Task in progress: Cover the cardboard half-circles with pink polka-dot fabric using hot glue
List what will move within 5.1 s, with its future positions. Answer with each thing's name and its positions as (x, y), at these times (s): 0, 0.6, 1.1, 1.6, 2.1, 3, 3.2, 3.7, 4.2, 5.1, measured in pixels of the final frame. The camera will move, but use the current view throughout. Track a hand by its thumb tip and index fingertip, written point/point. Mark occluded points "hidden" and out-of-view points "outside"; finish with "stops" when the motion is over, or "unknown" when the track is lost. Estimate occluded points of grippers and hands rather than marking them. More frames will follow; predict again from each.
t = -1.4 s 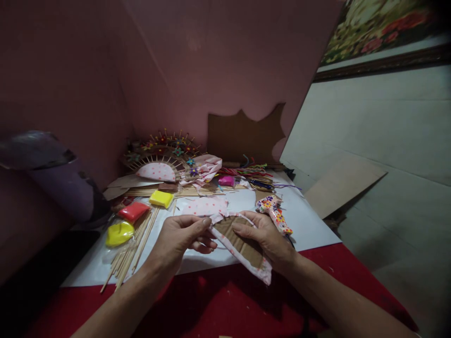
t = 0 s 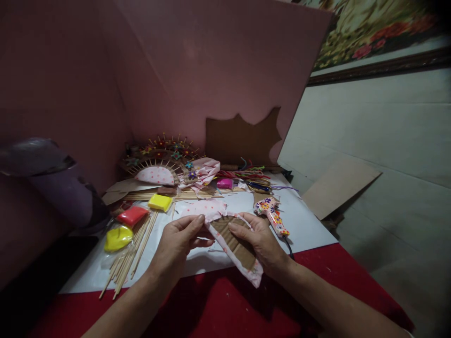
fabric-covered cardboard half-circle: (236, 246) (223, 244) (226, 254) (227, 267) (228, 273) (228, 273) (227, 274) (227, 273) (228, 268) (238, 263)
floral hot glue gun: (271, 213) (269, 210) (285, 193) (244, 231) (239, 228) (239, 227) (239, 227) (239, 228) (283, 193) (273, 218)
left hand: (207, 216)/(213, 224) (209, 221)/(200, 205) (214, 226)/(205, 209) (221, 232)/(212, 217) (220, 233)/(213, 220) (221, 234)/(214, 221) (221, 234)/(214, 221) (222, 234)/(214, 220) (220, 234)/(213, 219) (211, 220)/(217, 215)
right hand: (230, 224)/(229, 223) (264, 205)/(270, 202) (277, 208)/(275, 199) (247, 251)/(251, 259) (240, 245)/(240, 253) (238, 245)/(236, 253) (238, 244)/(238, 255) (238, 246)/(240, 258) (271, 213)/(264, 214) (230, 235)/(229, 232)

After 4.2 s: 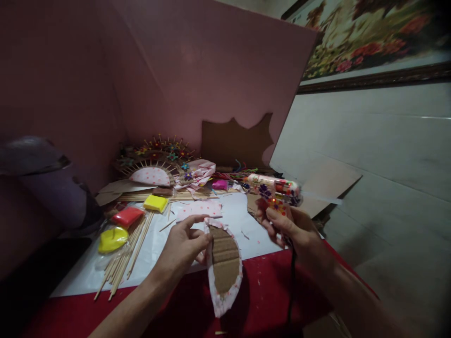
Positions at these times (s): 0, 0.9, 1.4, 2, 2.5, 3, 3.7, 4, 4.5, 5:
fabric-covered cardboard half-circle: (224, 264) (234, 258) (240, 261) (237, 257) (236, 262) (235, 258) (244, 251) (243, 257) (238, 262) (241, 256)
floral hot glue gun: (275, 192) (270, 217) stops
left hand: (217, 231)/(209, 219) (209, 218)/(214, 214) (214, 223)/(216, 233) (214, 222)/(217, 229) (214, 225)/(212, 234) (209, 220)/(209, 218) (210, 222)/(207, 227) (208, 218)/(204, 236) (216, 227)/(209, 242) (216, 227)/(214, 234)
right hand: (264, 211)/(258, 213) (227, 232)/(225, 230) (230, 233)/(226, 231) (229, 232)/(226, 229) (226, 236)/(223, 232) (226, 232)/(223, 229) (230, 226)/(229, 233) (230, 229)/(226, 234) (227, 232)/(225, 232) (233, 226)/(229, 227)

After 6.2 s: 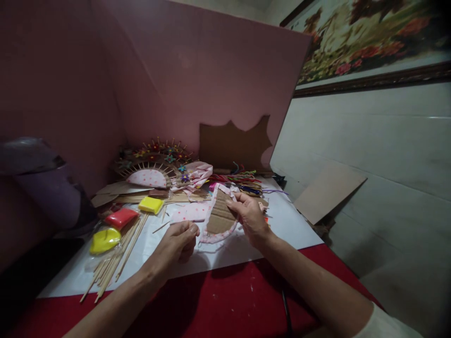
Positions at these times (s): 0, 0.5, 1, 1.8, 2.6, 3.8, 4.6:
fabric-covered cardboard half-circle: (220, 215) (222, 223) (218, 228) (209, 218) (208, 227) (204, 226) (204, 225)
left hand: (204, 224)/(192, 238) (201, 221)/(192, 232) (206, 224)/(205, 220) (208, 231)/(211, 233) (202, 222)/(207, 230) (201, 222)/(204, 229) (185, 203)/(187, 202)
right hand: (227, 201)/(228, 200) (230, 209)/(231, 205) (226, 214)/(227, 209) (207, 236)/(212, 243) (211, 229)/(218, 243) stops

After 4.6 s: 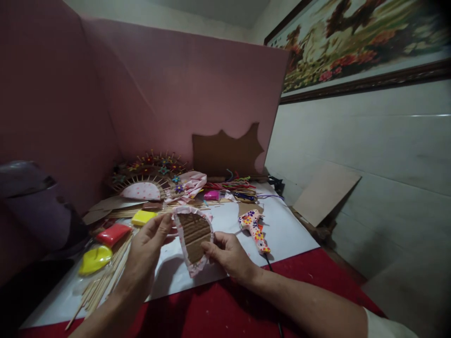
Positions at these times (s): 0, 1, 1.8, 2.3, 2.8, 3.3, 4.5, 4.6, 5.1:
fabric-covered cardboard half-circle: (194, 238) (226, 195) (222, 198) (220, 199) (223, 199) (228, 200) (219, 207) (216, 209) (213, 211)
fabric-covered cardboard half-circle: (186, 222) (186, 222) (186, 222) (186, 222) (186, 222) (199, 223) (175, 225) (173, 226) (132, 194)
decorated fan with skewer spokes: (142, 188) (147, 185) (146, 172) (147, 170) (147, 177) stops
left hand: (173, 217)/(178, 215) (150, 194)/(159, 183) (151, 181)/(159, 167) (155, 175)/(161, 164) (171, 186)/(171, 188) (195, 226)/(195, 224) (172, 215)/(180, 212) (170, 216)/(178, 212) (130, 193)/(137, 194)
right hand: (201, 243)/(206, 255) (233, 207)/(235, 218) (228, 209)/(230, 219) (227, 210)/(228, 220) (230, 210)/(230, 219) (231, 209)/(233, 220) (226, 213)/(229, 225) (224, 215)/(228, 227) (221, 218)/(225, 229)

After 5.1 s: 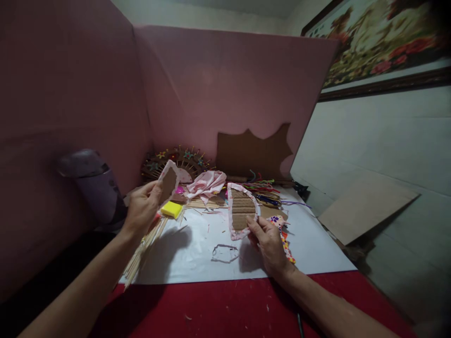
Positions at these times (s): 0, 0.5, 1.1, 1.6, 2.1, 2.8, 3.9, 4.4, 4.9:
fabric-covered cardboard half-circle: (242, 210) (240, 213) (223, 225) (217, 227) (212, 238) (184, 206) (209, 251) stops
fabric-covered cardboard half-circle: (166, 184) (164, 192) stops
left hand: (166, 183)/(170, 184) (172, 194)/(176, 191) (229, 230)/(230, 233) (222, 233)/(225, 233) (219, 243)/(209, 231) (191, 212)/(185, 208) (245, 313)/outside unknown
right hand: (247, 218)/(249, 229) (246, 218)/(251, 232) (253, 220)/(238, 244) (238, 226)/(237, 240) (279, 206)/(277, 198) outside/(435, 200) outside/(253, 303) (325, 271)/(313, 266) (231, 274)/(225, 272)

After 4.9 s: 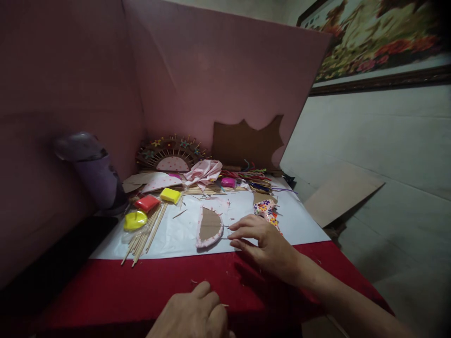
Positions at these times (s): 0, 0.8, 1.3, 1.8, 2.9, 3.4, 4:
left hand: (222, 323)/(213, 337) (190, 261)/(186, 272) (202, 257)/(207, 248) unknown
right hand: (231, 243)/(226, 242) (212, 243)/(205, 245) (217, 243)/(212, 246) (217, 237)/(213, 241) (218, 242)/(212, 245) (217, 244)/(212, 246) (216, 244)/(209, 243)

